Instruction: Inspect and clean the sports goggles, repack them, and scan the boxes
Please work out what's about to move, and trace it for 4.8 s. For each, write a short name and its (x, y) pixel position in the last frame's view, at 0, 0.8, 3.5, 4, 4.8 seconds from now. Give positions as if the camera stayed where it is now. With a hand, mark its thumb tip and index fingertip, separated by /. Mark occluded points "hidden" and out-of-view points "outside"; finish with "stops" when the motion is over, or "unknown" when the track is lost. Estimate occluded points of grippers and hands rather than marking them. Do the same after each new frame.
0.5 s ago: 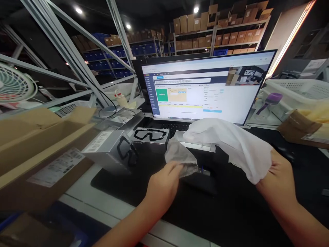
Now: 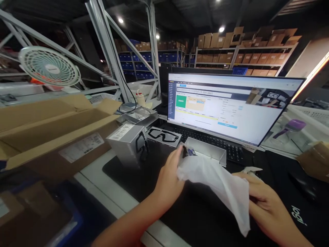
goggles in white protective bag: (216, 182) (194, 190) (189, 161) (178, 162) (176, 162)
grey pouch with blue drawstring: (185, 153) (171, 166) (169, 150) (175, 150) (170, 147)
left hand: (180, 171)/(184, 147) (167, 186)/(176, 171) (175, 167)/(176, 146) (175, 168)/(170, 170) (165, 164)/(163, 172)
right hand: (234, 193)/(222, 192) (222, 202)/(206, 199) (195, 164)/(197, 171) (187, 165)/(185, 167) (187, 169)/(185, 172)

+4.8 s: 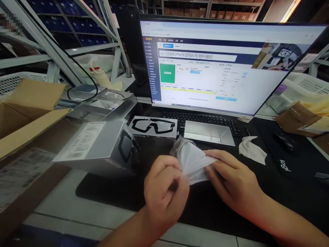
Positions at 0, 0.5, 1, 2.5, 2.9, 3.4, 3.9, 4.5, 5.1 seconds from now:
goggles in white protective bag: (193, 163) (193, 164) (201, 169) (200, 161) hidden hidden hidden hidden hidden
grey pouch with blue drawstring: (179, 147) (184, 146) (183, 147) (178, 150) (182, 168) (207, 162) (218, 153) (209, 165) (243, 163)
black Wakening goggle case: hidden hidden hidden hidden hidden (224, 183) (224, 183) (233, 195) (242, 206)
left hand: (180, 173)/(182, 187) (177, 175)/(182, 187) (183, 152)/(182, 145) (185, 174)/(187, 177) (212, 203)/(201, 205) (173, 178)/(178, 192) (202, 173)/(186, 176) (200, 169)/(198, 173) (220, 203)/(223, 203)
right hand: (210, 169)/(207, 173) (208, 171)/(205, 175) (218, 168)/(212, 172) (214, 168)/(210, 174) (206, 168)/(208, 180) (259, 126)/(245, 134) (282, 112)/(270, 116) (217, 173)/(204, 147) (250, 167)/(249, 137)

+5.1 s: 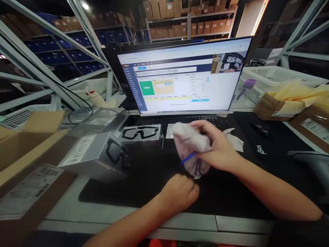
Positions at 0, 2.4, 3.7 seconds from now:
black Wakening goggle case: (207, 185) (205, 170) (199, 185)
left hand: (192, 187)/(196, 187) (195, 193)/(189, 156) (180, 191)/(186, 163)
right hand: (199, 150)/(191, 128) (222, 173)/(216, 158) (187, 171)/(191, 176)

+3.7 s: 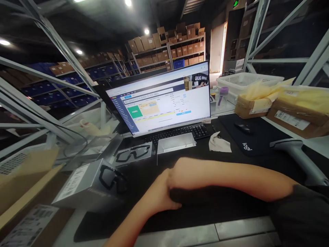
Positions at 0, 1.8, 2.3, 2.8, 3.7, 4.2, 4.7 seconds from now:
black Wakening goggle case: (189, 193) (206, 120) (184, 165) (179, 171) (202, 153) (200, 172) hidden
silver inner box tray: (176, 144) (178, 146) (179, 184) (184, 170) (196, 157) (203, 176) (205, 175)
silver goggle box sleeve: (93, 187) (93, 187) (93, 187) (93, 187) (133, 180) (146, 188) (173, 178)
left hand: (176, 205)/(178, 174) (169, 160)/(169, 160) (175, 199)/(159, 187) (168, 208)/(127, 190) (108, 191)/(114, 191) (130, 193)/(124, 199) unknown
right hand: (177, 181)/(181, 186) (219, 109)/(222, 97) (184, 145)/(187, 140) (187, 157)/(194, 152) (208, 173)/(203, 144) (217, 182)/(201, 157) (197, 194)/(195, 157)

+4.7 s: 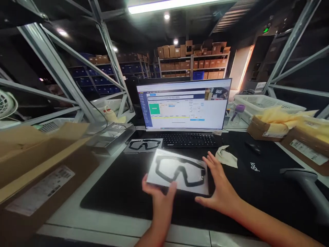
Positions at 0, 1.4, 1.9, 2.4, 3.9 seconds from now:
silver goggle box sleeve: (178, 174) (195, 183) (170, 170) (175, 165) (173, 168)
grey handheld barcode scanner: (307, 185) hidden hidden hidden (294, 170)

